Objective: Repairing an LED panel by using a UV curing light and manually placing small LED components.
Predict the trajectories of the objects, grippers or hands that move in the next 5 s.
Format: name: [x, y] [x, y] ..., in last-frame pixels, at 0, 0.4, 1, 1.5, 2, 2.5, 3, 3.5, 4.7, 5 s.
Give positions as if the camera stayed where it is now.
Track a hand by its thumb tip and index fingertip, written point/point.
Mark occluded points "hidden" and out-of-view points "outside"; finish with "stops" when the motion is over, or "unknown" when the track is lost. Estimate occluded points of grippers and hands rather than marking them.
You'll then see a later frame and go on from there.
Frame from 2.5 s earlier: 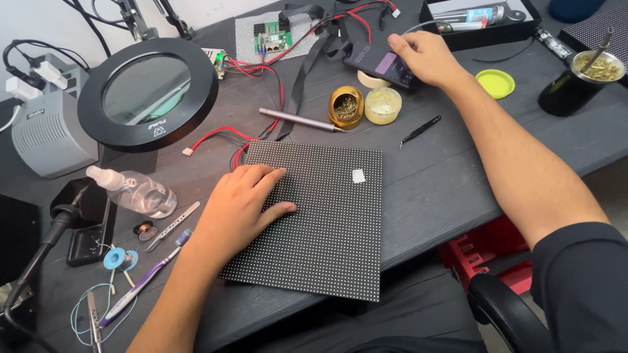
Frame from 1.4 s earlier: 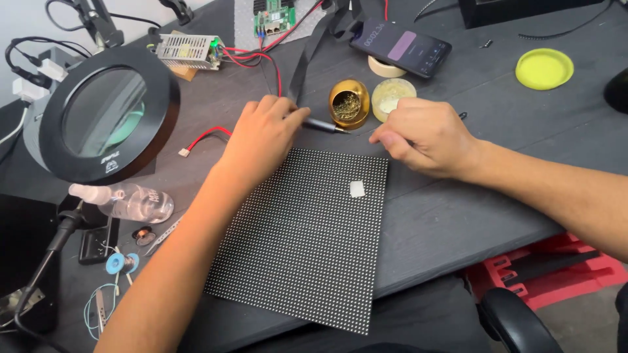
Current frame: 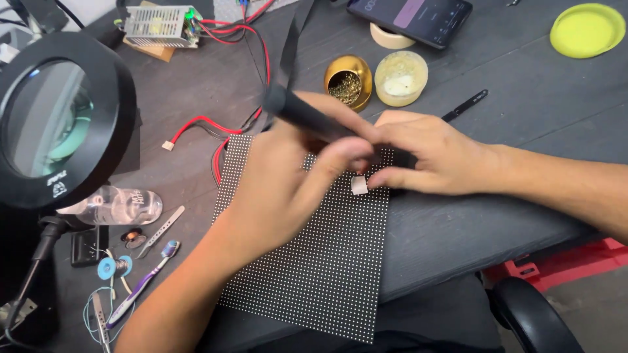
dark gray pen-shaped tool with light: [319, 123] [282, 134] [318, 114] [303, 129] [307, 131] [309, 129] [317, 140] [318, 136] [325, 143] [324, 143]
small white square piece: [359, 184] [359, 188] [411, 130] [419, 126] [413, 129] hidden hidden hidden hidden hidden
left hand: [357, 140]/[365, 129] [318, 146]/[311, 120] [340, 158]/[336, 147] [333, 156]/[335, 126] [328, 156]/[328, 151] [331, 161]/[328, 156] [341, 173]/[334, 164] [346, 171]/[325, 154] [350, 174]/[331, 162] [348, 177]/[332, 162]
right hand: [373, 186]/[362, 149] [354, 187]/[336, 176] [410, 119]/[416, 123] [423, 119]/[426, 122] [404, 121]/[420, 119] [396, 127]/[404, 124] stops

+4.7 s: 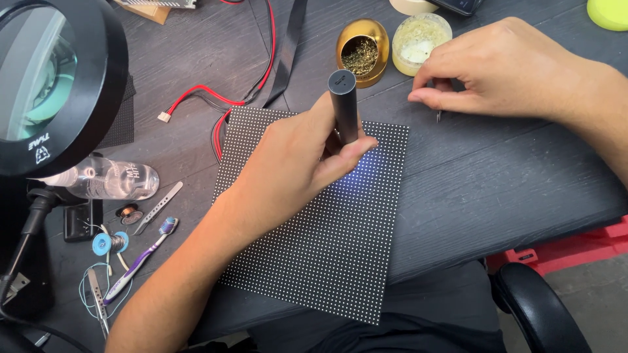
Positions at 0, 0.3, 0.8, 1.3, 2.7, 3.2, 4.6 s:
dark gray pen-shaped tool with light: [345, 109] [345, 109] [346, 111] [347, 113] [359, 120] [361, 120] [376, 119]
left hand: [370, 146]/[349, 132] [369, 149]/[351, 132] [370, 149]/[349, 134] [372, 152]/[350, 137] [394, 156]/[383, 141] [396, 157]/[385, 145] [403, 156]/[389, 137]

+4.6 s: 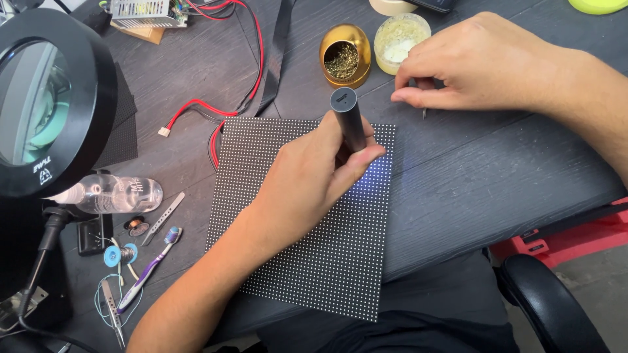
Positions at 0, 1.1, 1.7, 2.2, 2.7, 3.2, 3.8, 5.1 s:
dark gray pen-shaped tool with light: [349, 121] [347, 124] [344, 124] [344, 124] [363, 141] [367, 137] [380, 133] [400, 135]
left hand: [377, 155]/[365, 137] [378, 155]/[365, 137] [378, 155]/[365, 139] [377, 154]/[365, 141] [400, 171]/[392, 152] [404, 165]/[396, 151] [411, 165]/[397, 142] [420, 175]/[411, 141]

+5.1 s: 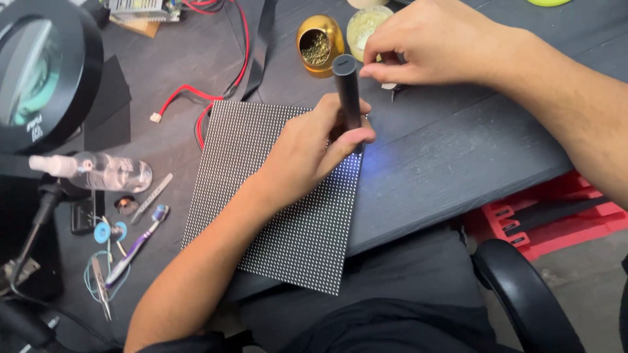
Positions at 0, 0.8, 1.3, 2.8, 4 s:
dark gray pen-shaped tool with light: [350, 102] [352, 103] [353, 100] [341, 89] [296, 96]
left hand: [368, 139]/[362, 109] [372, 141]/[359, 123] [370, 137]/[359, 117] [355, 131]/[347, 107] [323, 119]/[316, 110]
right hand: [367, 73]/[378, 70] [378, 46]/[384, 41] [376, 40]/[384, 36] [358, 54]/[358, 57] [323, 109]/[339, 96]

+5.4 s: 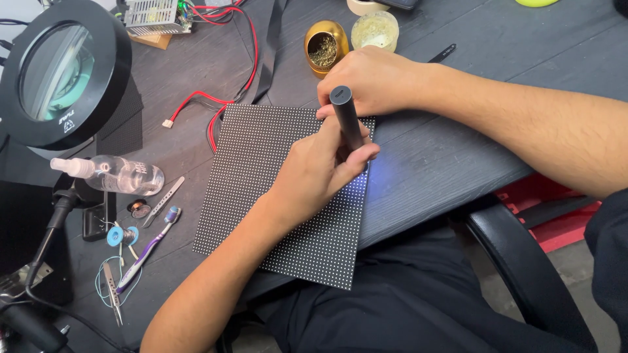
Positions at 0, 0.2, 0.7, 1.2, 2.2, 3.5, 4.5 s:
dark gray pen-shaped tool with light: [348, 121] [352, 122] [352, 121] [350, 121] [348, 121] [346, 126] [349, 139]
left hand: [371, 154]/[359, 132] [372, 155]/[361, 134] [372, 155]/[361, 134] [371, 154]/[362, 131] [371, 154]/[360, 134] [371, 157]/[360, 139] [369, 167]/[363, 157]

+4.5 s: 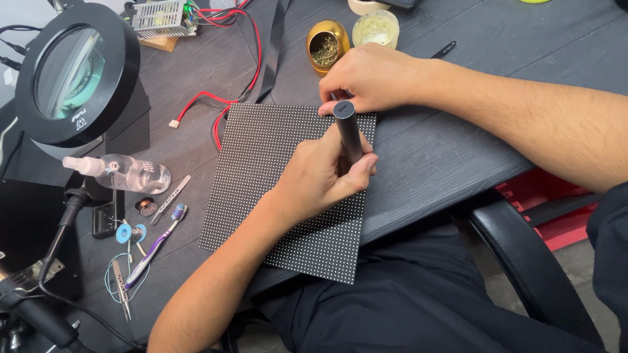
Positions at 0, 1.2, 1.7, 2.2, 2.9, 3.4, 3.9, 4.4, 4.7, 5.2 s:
dark gray pen-shaped tool with light: [349, 133] [348, 151] [347, 151] [346, 152] [345, 153] [345, 152] [298, 140] [309, 151] [310, 151] [317, 146]
left hand: [369, 160]/[363, 151] [371, 170]/[369, 167] [371, 170]/[367, 166] [370, 170]/[368, 165] [369, 170]/[367, 166] [370, 169]/[364, 168] [331, 155]/[326, 148] [340, 167]/[333, 159] [340, 167]/[333, 160] [345, 167]/[335, 155]

